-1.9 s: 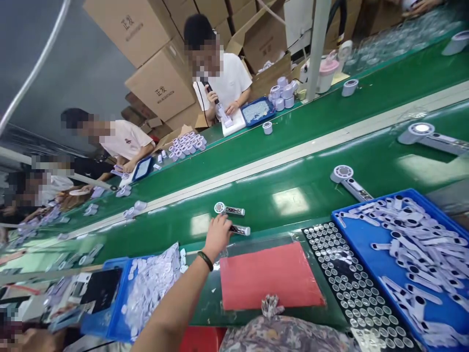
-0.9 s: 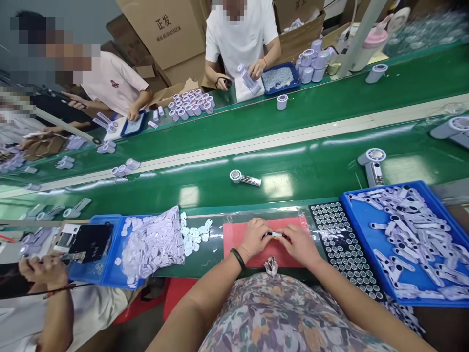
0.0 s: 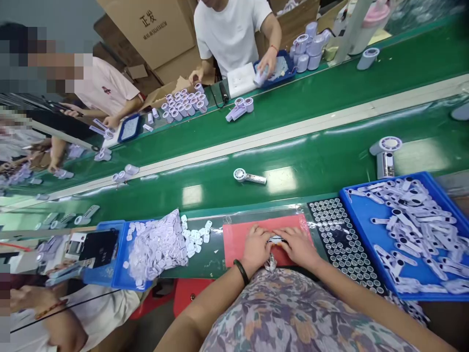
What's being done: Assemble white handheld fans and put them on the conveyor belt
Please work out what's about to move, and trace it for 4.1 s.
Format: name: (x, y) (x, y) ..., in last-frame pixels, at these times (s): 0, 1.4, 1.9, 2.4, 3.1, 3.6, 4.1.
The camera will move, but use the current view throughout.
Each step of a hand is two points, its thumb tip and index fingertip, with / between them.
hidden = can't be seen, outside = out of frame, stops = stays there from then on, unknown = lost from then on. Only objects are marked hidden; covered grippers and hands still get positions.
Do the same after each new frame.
white handheld fan: (271, 240) (302, 153) stops
white handheld fan: (249, 177) (265, 172) (267, 186) (275, 239) (273, 244) (276, 241) (268, 232)
left hand: (271, 243)/(276, 235) (262, 180)/(264, 169) (262, 192)/(265, 184) (268, 241)/(271, 234) (278, 237)/(274, 230) (274, 242)/(278, 237) (272, 233)/(277, 232)

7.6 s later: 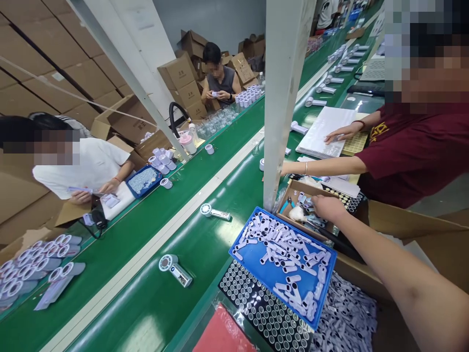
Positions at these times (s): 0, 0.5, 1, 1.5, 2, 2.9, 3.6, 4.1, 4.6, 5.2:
bunch of light blue handle covers: hidden hidden hidden (253, 313) (254, 307) (259, 292) outside (223, 331) (242, 313) (234, 323)
right hand: (316, 204)/(314, 202) (307, 203)/(301, 201) (287, 223)/(282, 221) (323, 221)/(309, 212) (316, 215)/(308, 212) (298, 233)/(289, 228) unknown

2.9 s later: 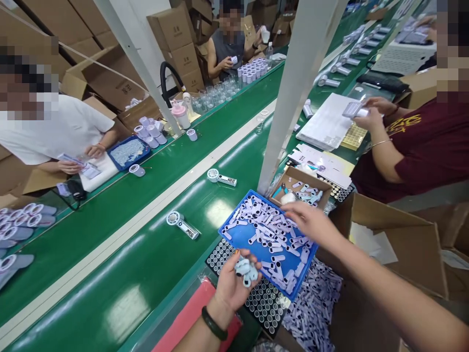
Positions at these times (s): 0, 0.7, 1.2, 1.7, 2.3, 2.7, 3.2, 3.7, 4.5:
bunch of light blue handle covers: (246, 270) (187, 344) (207, 303) (227, 288) (218, 296) (224, 273) stops
handful of light blue handle covers: hidden hidden hidden hidden hidden hidden hidden (246, 270) (220, 298)
left hand: (239, 250)/(246, 255) (193, 319)/(195, 322) (218, 295)/(218, 293) (233, 293)/(230, 271) (215, 302)/(217, 282) (211, 296)/(212, 283) (216, 292)/(217, 282) (243, 249)/(250, 254) (223, 277)/(225, 281)

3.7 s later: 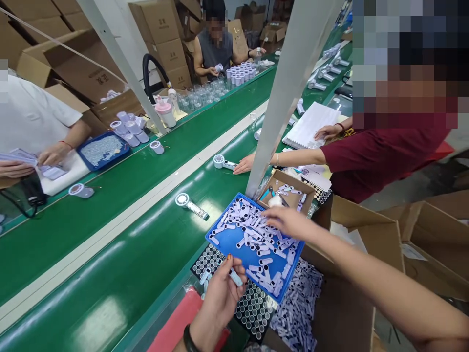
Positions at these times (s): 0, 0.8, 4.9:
handful of light blue handle covers: (235, 278) (207, 309) (205, 316)
left hand: (232, 256)/(238, 261) (210, 287)/(212, 290) (200, 296)/(207, 301)
right hand: (270, 224)/(265, 219) (292, 194)/(290, 189) (287, 203)/(281, 200)

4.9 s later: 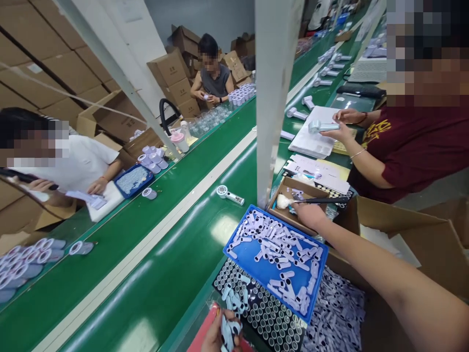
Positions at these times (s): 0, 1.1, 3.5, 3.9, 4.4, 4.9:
bunch of light blue handle covers: (235, 298) (237, 311) (253, 303) stops
handful of light blue handle covers: (229, 331) (227, 316) hidden hidden hidden hidden
left hand: (223, 310)/(230, 316) (228, 308)/(230, 302) outside outside outside outside
right hand: (302, 211)/(295, 208) (273, 264)/(273, 265) outside outside outside outside

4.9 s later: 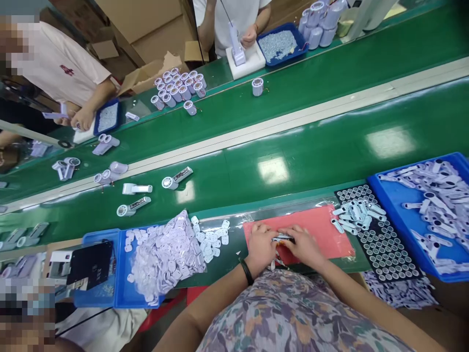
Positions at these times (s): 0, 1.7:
white handheld fan: (278, 239) (269, 163)
white handheld fan: (177, 178) (235, 195)
left hand: (276, 240)/(281, 236) (230, 196)/(228, 189)
right hand: (283, 238)/(278, 230) (306, 232)/(305, 231)

